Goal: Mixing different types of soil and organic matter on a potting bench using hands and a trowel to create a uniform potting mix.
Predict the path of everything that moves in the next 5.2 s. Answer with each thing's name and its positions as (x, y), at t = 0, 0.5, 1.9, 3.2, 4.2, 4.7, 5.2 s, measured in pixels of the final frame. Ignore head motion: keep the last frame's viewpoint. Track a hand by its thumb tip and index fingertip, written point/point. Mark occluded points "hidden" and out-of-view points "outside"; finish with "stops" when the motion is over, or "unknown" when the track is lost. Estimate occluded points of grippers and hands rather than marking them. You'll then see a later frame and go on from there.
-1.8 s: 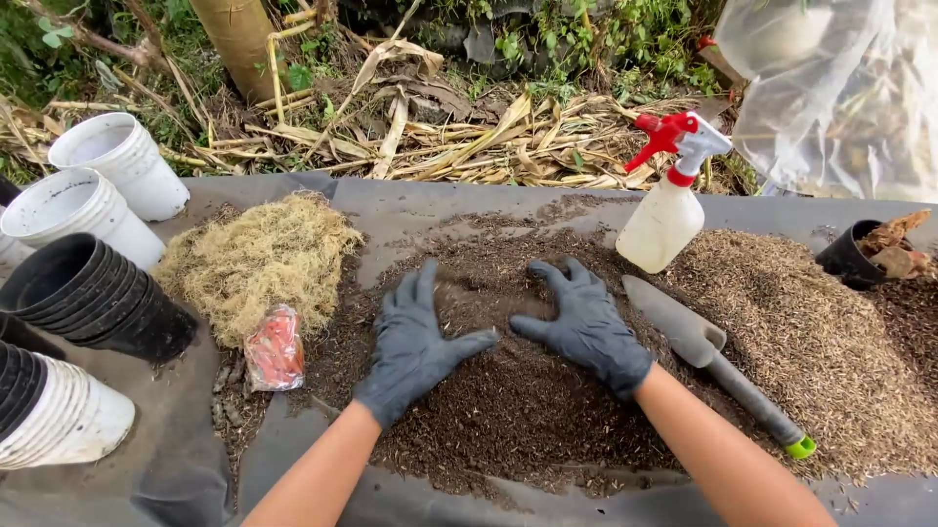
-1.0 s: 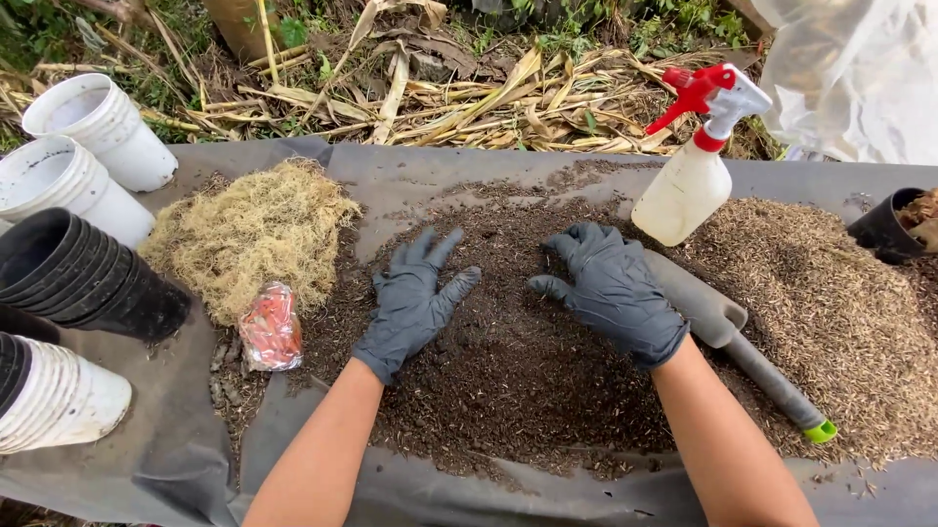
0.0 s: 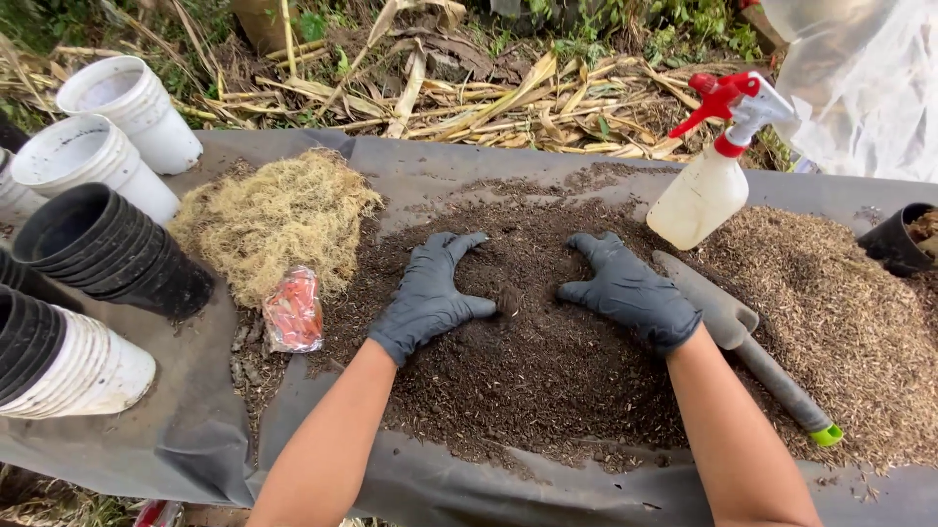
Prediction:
grey hand trowel with green handle tip: (739, 337) (739, 337) (739, 337) (739, 337) (668, 231) (639, 223) (638, 232)
left hand: (501, 310)/(484, 234) (489, 282)/(446, 218) (469, 260)/(475, 240) (494, 301)/(480, 223) (495, 296)/(476, 220) (487, 264)/(477, 223) (465, 258)/(451, 219)
right hand: (552, 288)/(565, 242) (607, 252)/(620, 238) (553, 323)/(510, 304) (703, 305)/(712, 271) (654, 247)/(686, 206) (630, 242)/(648, 204) (627, 244)/(648, 208)

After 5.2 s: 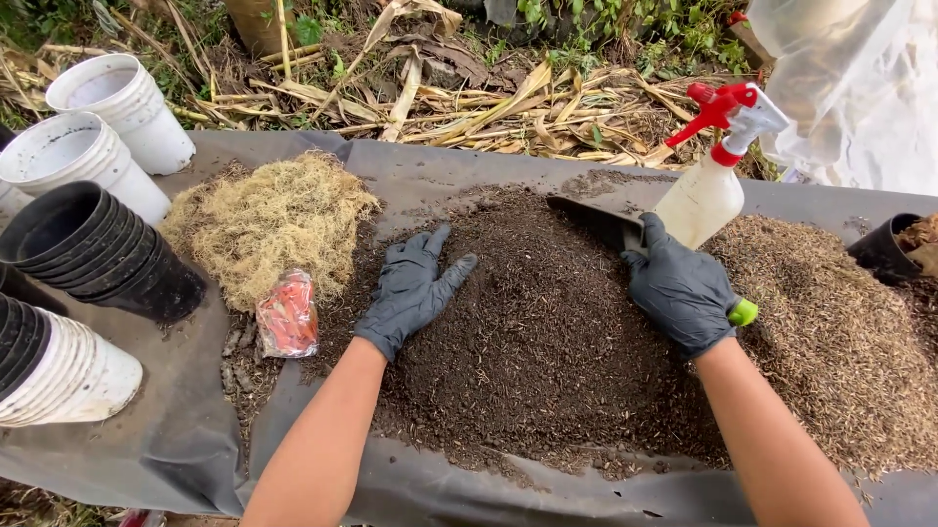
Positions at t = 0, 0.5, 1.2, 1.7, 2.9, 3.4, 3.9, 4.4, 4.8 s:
grey hand trowel with green handle tip: (640, 237) (645, 247) (672, 288) (651, 301) (684, 277) (672, 430) (662, 269) (700, 269) (697, 275)
left hand: (465, 262)/(450, 223) (434, 251)/(445, 220) (449, 246)/(440, 210) (426, 232)/(445, 222) (444, 257)/(447, 232) (391, 229)/(422, 218) (434, 383)/(359, 278) (498, 279)/(449, 203) (452, 259)/(431, 216)
right hand: (627, 250)/(647, 214) (641, 273)/(655, 208) (668, 309)/(681, 265) (658, 324)/(657, 295) (675, 304)/(695, 292) (701, 446)/(669, 407) (649, 284)/(670, 269) (685, 275)/(711, 262) (696, 290)/(711, 294)

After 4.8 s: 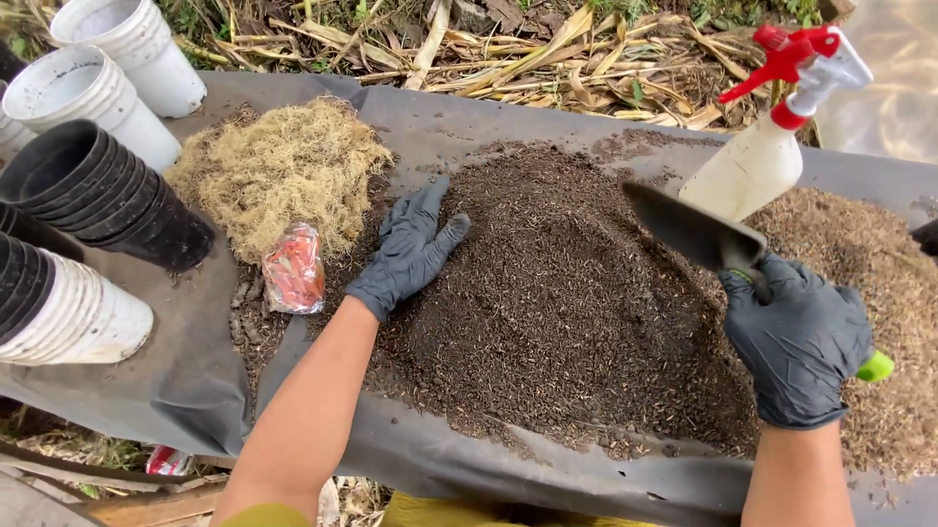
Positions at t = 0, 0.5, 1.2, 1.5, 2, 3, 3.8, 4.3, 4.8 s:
grey hand trowel with green handle tip: (737, 253) (697, 221) (577, 163) (633, 129) (554, 155) (715, 263) (717, 255) stops
left hand: (466, 222)/(447, 174) (509, 282)/(486, 186) (516, 273)/(472, 170) (461, 195)/(433, 145) (451, 194)/(442, 164) (516, 300)/(507, 195) (504, 238)/(510, 187) (500, 236)/(488, 199) (540, 286)/(514, 194)
right hand: (734, 270)/(750, 275) (688, 222)/(700, 237) (583, 184)/(589, 189) (623, 154)/(633, 153) (555, 177)/(566, 178) (691, 271)/(723, 211) (570, 235)/(560, 204) (583, 219)/(603, 196) (553, 264)/(563, 181)

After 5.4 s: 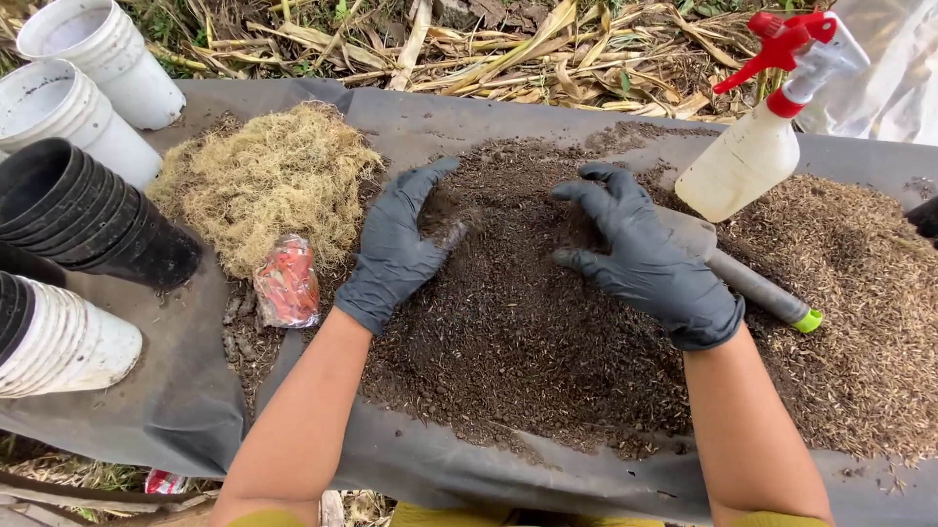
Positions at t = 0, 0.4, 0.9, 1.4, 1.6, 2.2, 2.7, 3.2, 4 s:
left hand: (474, 226)/(470, 174) (483, 269)/(485, 215) (444, 198)/(441, 169) (511, 287)/(496, 179) (523, 294)/(512, 197) (520, 290)/(511, 190) (481, 238)/(488, 207) (461, 222)/(452, 200) (436, 217)/(441, 215)
right hand: (549, 258)/(548, 197) (553, 260)/(530, 230) (476, 335)/(445, 292) (570, 295)/(575, 201) (569, 284)/(563, 215) (535, 303)/(524, 224) (592, 243)/(567, 213) (588, 248)/(582, 222) (566, 260)/(576, 217)

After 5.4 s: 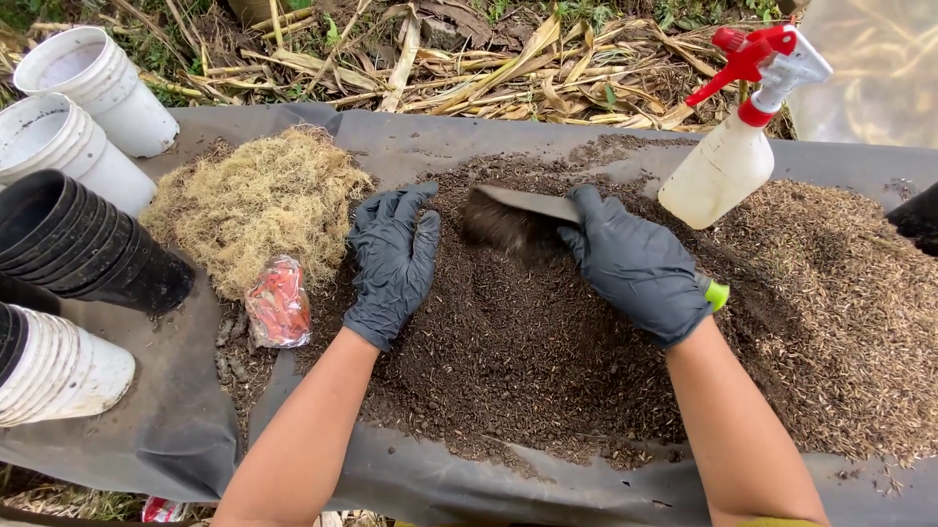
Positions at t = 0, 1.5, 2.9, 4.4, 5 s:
grey hand trowel with green handle tip: (589, 220) (680, 266) (683, 257) stops
left hand: (443, 207)/(431, 185) (485, 267)/(471, 194) (488, 304)/(490, 241) (461, 248)/(445, 225) (472, 263)/(462, 244)
right hand: (568, 219)/(587, 202) (659, 288)/(630, 234) (547, 298)/(528, 259) (571, 255)/(594, 213) (566, 262)/(569, 235)

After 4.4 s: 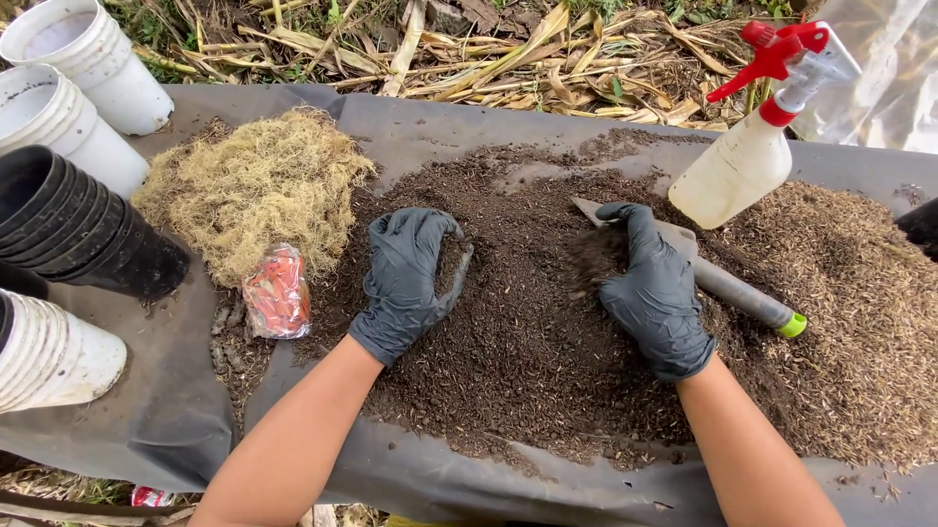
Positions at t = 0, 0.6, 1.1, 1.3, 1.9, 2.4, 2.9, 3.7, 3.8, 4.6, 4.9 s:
left hand: (463, 244)/(447, 220) (474, 259)/(464, 240) (472, 248)/(463, 220) (479, 265)/(466, 234) (471, 262)/(455, 244) (480, 259)/(464, 237) (500, 337)/(508, 230) (429, 250)/(435, 215) (434, 239)/(441, 204) (456, 224)/(462, 193) (453, 234)/(462, 202)
right hand: (575, 255)/(600, 212) (570, 262)/(574, 235) (567, 274)/(580, 232) (572, 272)/(584, 229) (554, 269)/(554, 221) (557, 276)/(559, 244) (545, 300)/(550, 242) (527, 293)/(524, 254) (527, 294)/(520, 256) (523, 335)/(457, 334) (563, 278)/(553, 245)

